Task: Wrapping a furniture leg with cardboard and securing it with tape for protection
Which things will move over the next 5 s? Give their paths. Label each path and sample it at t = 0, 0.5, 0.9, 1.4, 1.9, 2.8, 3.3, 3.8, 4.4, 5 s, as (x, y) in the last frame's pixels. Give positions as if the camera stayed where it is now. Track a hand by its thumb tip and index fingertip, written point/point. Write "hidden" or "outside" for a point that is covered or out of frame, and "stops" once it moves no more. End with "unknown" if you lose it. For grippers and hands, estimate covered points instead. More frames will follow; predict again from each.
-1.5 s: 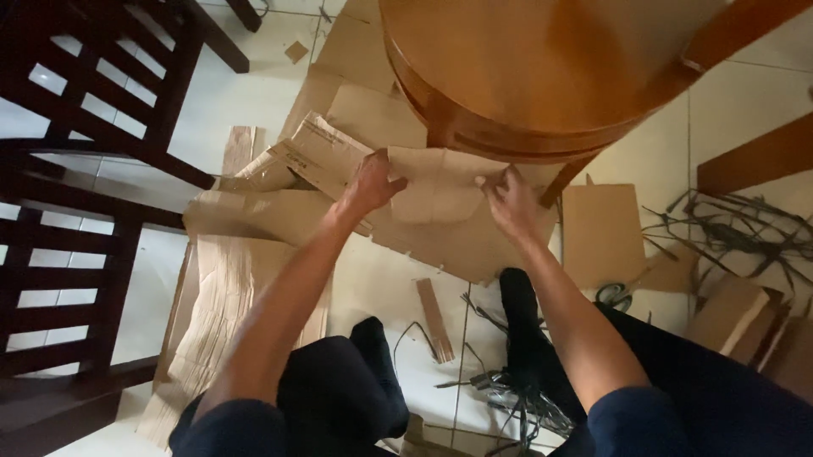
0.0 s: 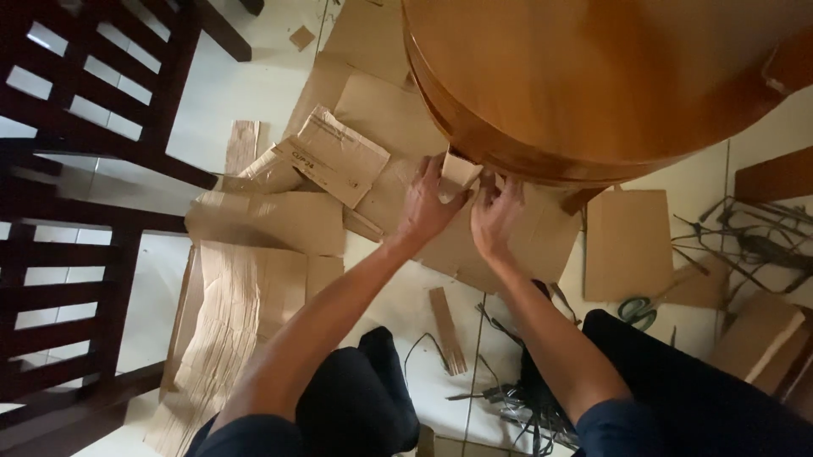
brown cardboard wrapping piece: (459, 178) (457, 175) (449, 181) (452, 165) (449, 169) (483, 186) (485, 179) (490, 191) (486, 177) (485, 183)
left hand: (469, 192)/(452, 152) (461, 189)/(445, 148) (466, 194)/(440, 159) (458, 184)/(439, 164) (447, 177)/(441, 164) (502, 214)/(472, 176) (490, 213)/(483, 182) (489, 213)/(477, 183) (491, 213)/(474, 185) (487, 215)/(470, 188)
right hand: (487, 177)/(506, 159) (440, 187)/(474, 155) (437, 198)/(454, 162) (416, 160)/(432, 161) (427, 181)/(440, 155) (479, 192)/(492, 178) (462, 182)/(473, 203) (462, 193)/(481, 173) (459, 185)/(469, 179) (462, 184)/(477, 168)

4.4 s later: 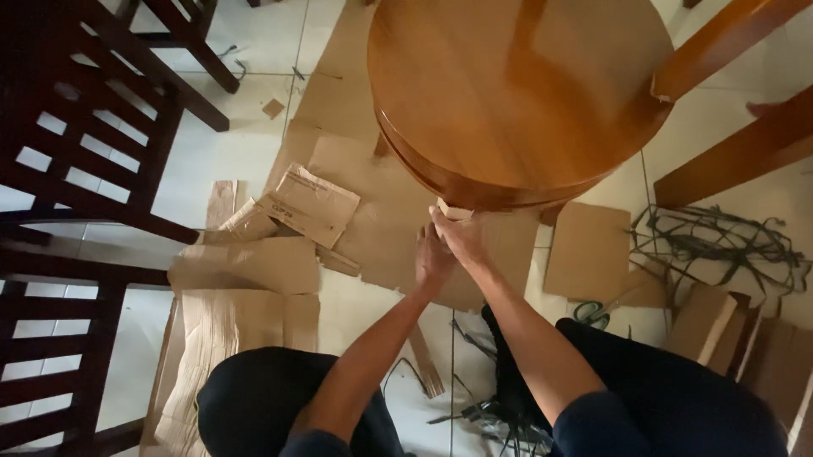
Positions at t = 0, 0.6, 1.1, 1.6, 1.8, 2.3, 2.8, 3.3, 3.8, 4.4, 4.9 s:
brown cardboard wrapping piece: (455, 213) (455, 219) (455, 218) (452, 236) (453, 230) (457, 212) (456, 246) (450, 251) (452, 256) (451, 236) (469, 240)
left hand: (464, 245)/(447, 222) (461, 248)/(443, 225) (462, 238)/(438, 223) (446, 219)/(451, 217) (439, 220)/(458, 222) (475, 242)/(445, 211) (443, 244)/(424, 206) (415, 273)/(401, 227) (448, 261)/(426, 220) (463, 246)/(446, 218) (471, 243)/(461, 213)
right hand: (431, 223)/(439, 217) (434, 221)/(445, 207) (431, 225)/(447, 208) (423, 243)/(452, 218) (428, 240)/(455, 214) (437, 216)/(447, 200) (434, 221)/(453, 188) (450, 223)/(481, 186) (459, 214)/(477, 192) (447, 222)/(466, 203) (474, 222)/(486, 203)

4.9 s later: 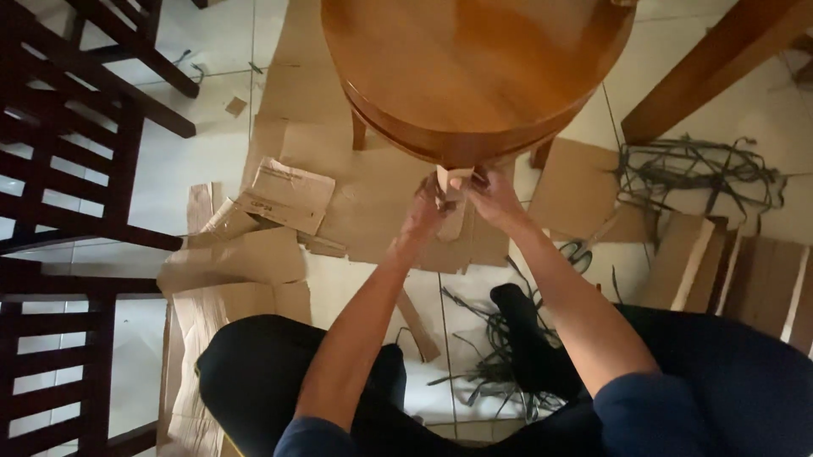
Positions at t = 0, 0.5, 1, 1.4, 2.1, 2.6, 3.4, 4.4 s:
brown cardboard wrapping piece: (452, 201) (457, 209) (459, 183) (448, 187) (452, 196) (445, 199) (448, 200) (465, 193)
left hand: (456, 204)/(441, 175) (449, 207)/(443, 189) (466, 210)/(436, 181) (470, 218)/(426, 187) (446, 212)/(429, 187) (425, 218)/(433, 217) (462, 214)/(443, 200) (481, 193)/(456, 167)
right hand: (452, 179)/(463, 159) (441, 187)/(454, 154) (430, 176)/(454, 151) (430, 189)/(449, 165) (432, 199)/(454, 169) (426, 199)/(443, 167) (439, 196)/(448, 161) (444, 202)/(470, 177)

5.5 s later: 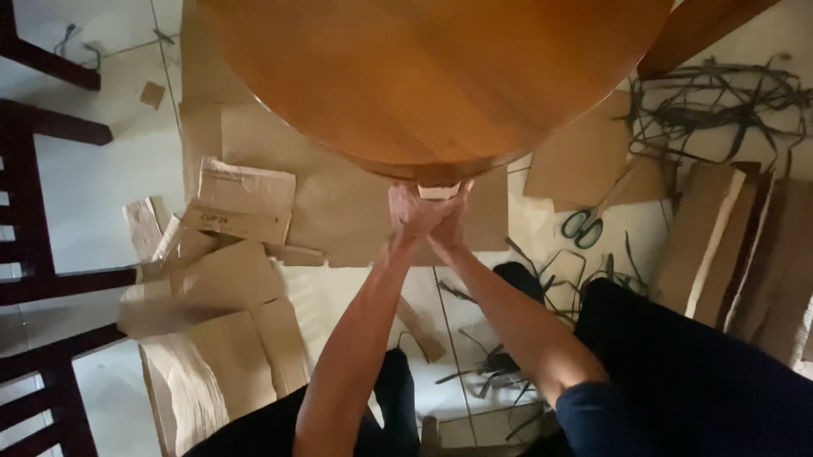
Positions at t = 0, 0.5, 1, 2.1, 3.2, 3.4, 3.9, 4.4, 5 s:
brown cardboard wrapping piece: (438, 194) (435, 192) (433, 183) (427, 188) (426, 188) (428, 193) (433, 217) stops
black plastic tying string: hidden hidden hidden hidden (469, 194) (467, 175) (459, 185) (426, 180) (430, 186)
left hand: (469, 190)/(417, 164) (459, 183)/(436, 173) (453, 195)/(413, 158) (458, 175)/(406, 128) (455, 179)/(406, 127) (455, 181)/(409, 129) (451, 202)/(406, 143) (389, 155)/(399, 153) (387, 164)/(401, 175)
right hand: (437, 178)/(460, 160) (455, 169)/(468, 158) (426, 200)/(448, 170) (516, 221)/(517, 223) (451, 173)/(453, 182) (431, 190)/(431, 142) (415, 208)/(421, 151) (419, 195)/(434, 149) (440, 189)/(436, 167)

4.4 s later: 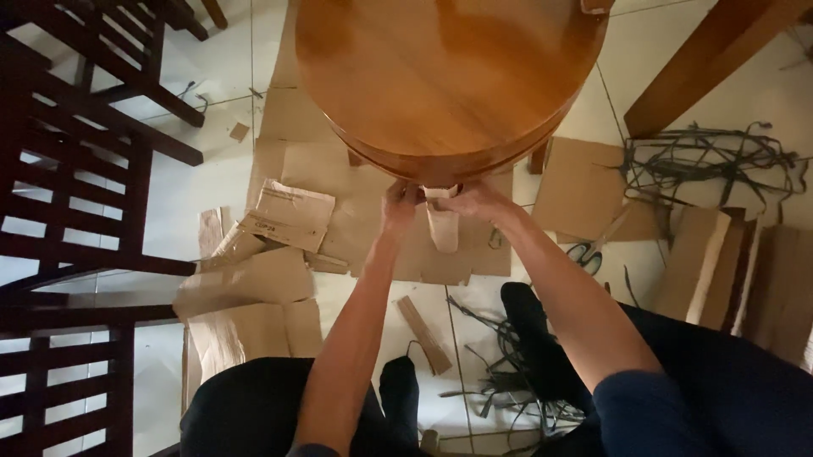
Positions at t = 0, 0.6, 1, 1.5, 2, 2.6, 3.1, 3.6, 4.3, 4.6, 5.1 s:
brown cardboard wrapping piece: (442, 221) (428, 219) (424, 226) (423, 221) (408, 219) stops
left hand: (411, 178)/(419, 178) (408, 174)/(418, 183) (422, 180)/(430, 195) (407, 185)/(419, 191) (399, 191)/(414, 197) (393, 193)/(407, 200) (398, 202)/(410, 213) (413, 209)/(413, 216) (442, 215)/(438, 208) (435, 215)/(426, 191) (426, 197)/(438, 197)
right hand: (432, 207)/(448, 178) (448, 201)/(446, 187) (443, 206)/(452, 180) (434, 199)/(452, 169) (426, 194)/(455, 191) (428, 201)/(455, 209) (433, 196)/(445, 215) (423, 202)/(422, 216) (420, 207)/(422, 215) (421, 211)/(427, 222) (426, 216)/(430, 214)

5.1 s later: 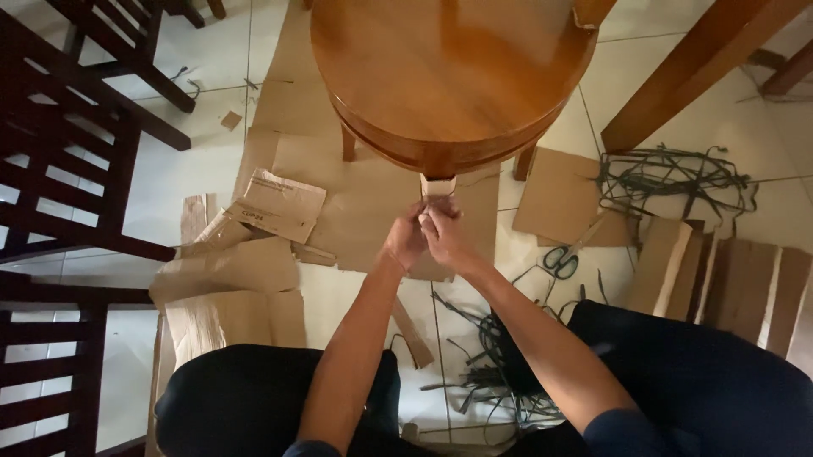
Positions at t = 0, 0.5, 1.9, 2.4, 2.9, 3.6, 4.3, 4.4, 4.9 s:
black plastic tying string: (437, 198) (435, 203) (437, 219) (434, 217) (437, 204) stops
left hand: (421, 200)/(433, 201) (426, 196)/(433, 201) (432, 204)/(433, 217) (435, 210)/(431, 217) (439, 225)/(437, 223) (428, 211)/(429, 218) (431, 204)/(433, 207) (433, 206)/(433, 210) (429, 213)/(429, 205)
right hand: (420, 219)/(423, 218) (433, 238)/(428, 229) (444, 201)/(442, 216) (440, 204)/(442, 212) (434, 203)/(435, 209) (443, 213)/(444, 212) (439, 204)/(440, 207) (442, 203)/(442, 202) (434, 211)/(433, 210)

